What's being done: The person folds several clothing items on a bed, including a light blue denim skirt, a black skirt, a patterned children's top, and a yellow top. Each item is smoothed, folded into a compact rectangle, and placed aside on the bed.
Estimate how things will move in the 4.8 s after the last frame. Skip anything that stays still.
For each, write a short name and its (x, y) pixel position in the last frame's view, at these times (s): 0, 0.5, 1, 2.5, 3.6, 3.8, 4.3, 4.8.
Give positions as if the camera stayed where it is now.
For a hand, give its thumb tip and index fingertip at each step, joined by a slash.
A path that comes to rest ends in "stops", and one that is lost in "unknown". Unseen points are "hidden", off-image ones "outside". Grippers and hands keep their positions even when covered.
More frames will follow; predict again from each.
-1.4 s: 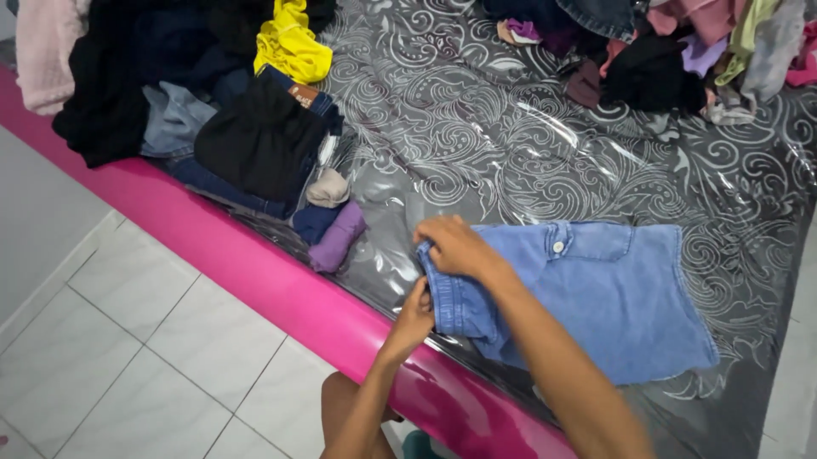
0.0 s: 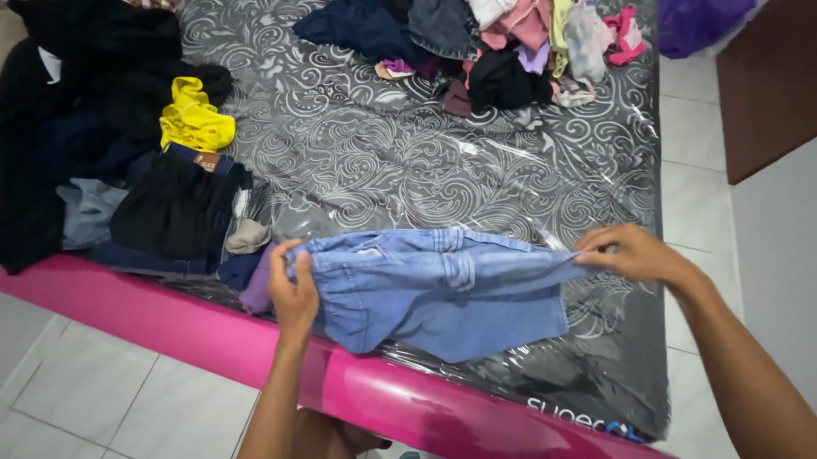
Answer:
light blue denim shorts: (428, 293) (463, 307) (470, 263) (467, 275) (464, 272) (461, 273) (463, 277) (465, 279)
left hand: (299, 254)/(298, 243) (361, 287)/(352, 270) (359, 209)/(342, 206) (364, 307)/(380, 296) (434, 225)/(428, 216) (457, 218)/(451, 208) (461, 216)/(459, 212) (475, 215)/(465, 213)
right hand: (577, 265)/(570, 265) (649, 288)/(638, 286) (563, 193)/(572, 182) (560, 320)/(554, 313) (482, 198)/(500, 215) (469, 198)/(479, 208) (470, 207)/(482, 219) (507, 199)/(520, 209)

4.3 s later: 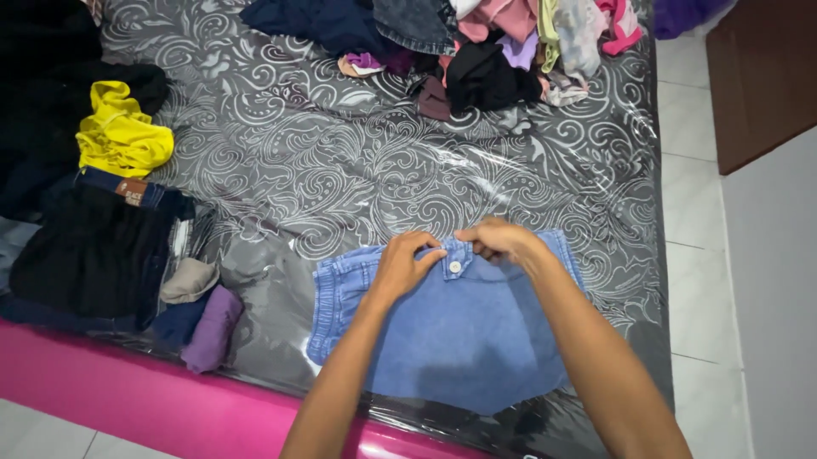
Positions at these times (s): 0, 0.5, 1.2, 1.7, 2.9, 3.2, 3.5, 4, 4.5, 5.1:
left hand: (446, 254)/(443, 250) (463, 253)/(451, 247) (462, 261)/(446, 238) (427, 336)/(397, 296) (364, 283)/(351, 268) (357, 256)/(353, 258) (353, 248)/(348, 248) (400, 309)/(386, 292) (437, 425)/(444, 392) (475, 391)/(476, 381)
right hand: (457, 235)/(471, 248) (500, 226)/(515, 236) (514, 231)/(525, 219) (506, 312)/(513, 276) (502, 332)/(508, 302) (380, 350)/(376, 311) (370, 369)/(362, 329) (438, 365)/(436, 324) (558, 382)/(544, 356) (595, 378)/(573, 356)

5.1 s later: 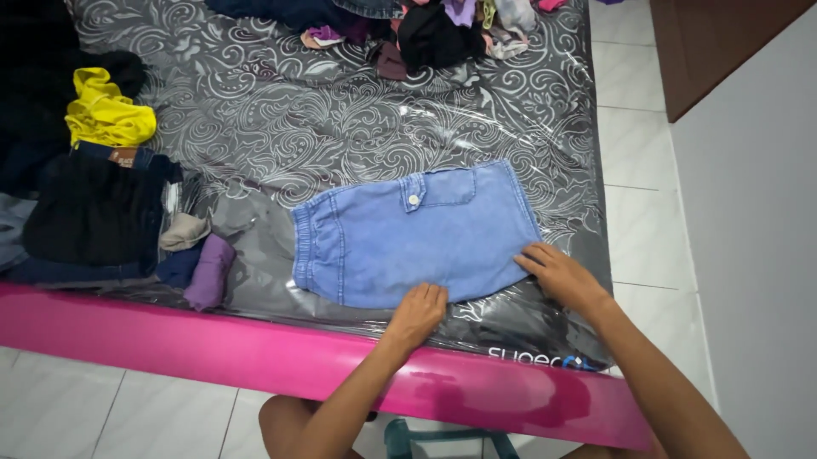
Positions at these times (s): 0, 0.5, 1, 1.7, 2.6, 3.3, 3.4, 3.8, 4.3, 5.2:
light blue denim shorts: (417, 237) (416, 226) (409, 224) (417, 230) (415, 241) (386, 249) (382, 250) (359, 255) (428, 260) (419, 271)
left hand: (441, 302)/(441, 294) (431, 259)/(434, 248) (431, 256)/(425, 245) (385, 226)/(379, 214) (333, 239)/(321, 243) (329, 253)/(332, 253) (325, 256)/(332, 257) (343, 258)/(339, 251) (380, 248)/(355, 237) (370, 248)/(356, 254)
right hand: (539, 275)/(520, 259) (542, 250)/(531, 233) (521, 223)/(519, 222) (487, 228)/(491, 209) (498, 236)/(513, 231) (369, 308)/(345, 268) (360, 303)/(341, 270) (365, 297)/(347, 275) (447, 194)/(462, 173) (452, 266)/(461, 264)

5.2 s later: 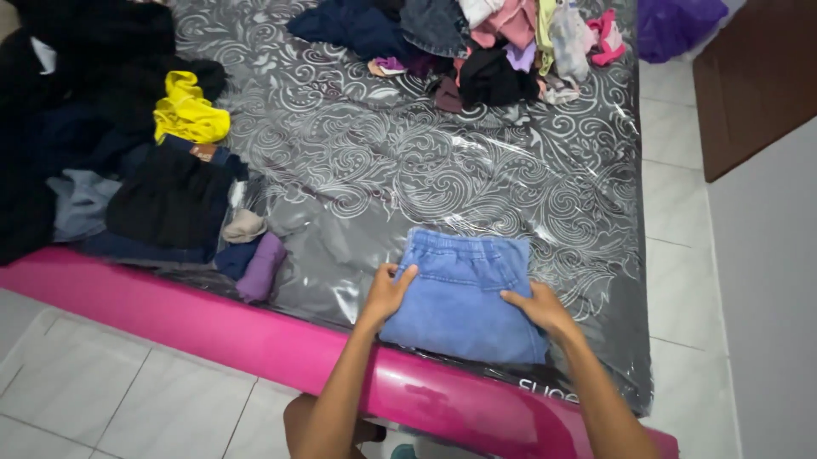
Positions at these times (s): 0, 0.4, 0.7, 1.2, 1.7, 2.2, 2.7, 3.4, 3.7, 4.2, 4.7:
light blue denim shorts: (465, 295) (454, 306) (440, 292) (386, 231) (312, 129) (259, 73) (257, 76) stops
left hand: (416, 266)/(399, 271) (403, 310)/(389, 304) (388, 288)/(377, 278) (333, 232)/(322, 225) (257, 129)/(250, 125) (228, 72)/(207, 56) (247, 90)/(230, 71) (388, 217)/(383, 206) (400, 218)/(382, 203) stops
right hand: (495, 294)/(503, 293) (488, 307)/(498, 294) (473, 294)/(485, 265) (422, 232)/(435, 212) (338, 132)/(350, 113) (304, 90)/(317, 73) (301, 115)/(305, 99) (435, 233)/(431, 227) (443, 234)/(437, 227) (444, 244)/(436, 235) (446, 243)/(439, 236)

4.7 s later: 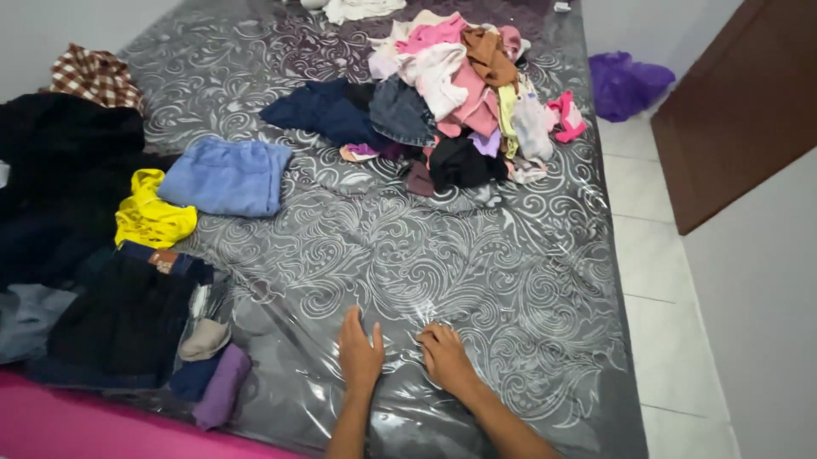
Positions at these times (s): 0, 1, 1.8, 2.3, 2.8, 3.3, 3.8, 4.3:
black shorts with gold print: (463, 163) (463, 163) (466, 166) (471, 287) (473, 389) (467, 384) (481, 366) (498, 377)
left hand: (375, 326)/(356, 307) (377, 328)/(359, 310) (377, 322)/(360, 306) (390, 327)/(380, 315) (447, 416)/(456, 395) (408, 376)/(417, 373) (360, 299)/(374, 287) (377, 297)/(385, 289)
right hand: (424, 349)/(417, 341) (467, 256)/(466, 251) (462, 194)/(476, 186) (451, 382)/(446, 362) outside (551, 430)/(550, 420) (607, 349)/(597, 329) (624, 331)/(625, 324)

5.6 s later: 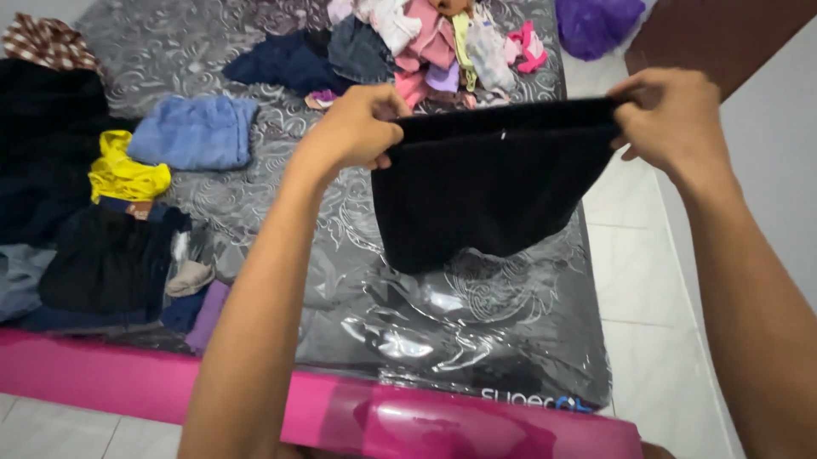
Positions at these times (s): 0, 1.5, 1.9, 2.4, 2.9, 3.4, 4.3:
black shorts with gold print: (485, 182) (463, 274) (463, 280) (472, 314) (461, 269) (463, 265) (478, 277)
left hand: (393, 128)/(405, 124) (507, 305)/(504, 288) (531, 313)/(517, 318) (451, 252)/(452, 249) (425, 257)/(412, 266) (442, 275)/(441, 294) (485, 369)/(503, 350)
right hand: (630, 111)/(606, 101) (531, 297)/(525, 288) (502, 302)/(498, 282) (582, 261)/(583, 251) (516, 281)/(512, 270) (450, 286)/(452, 273) (446, 280)/(441, 280)

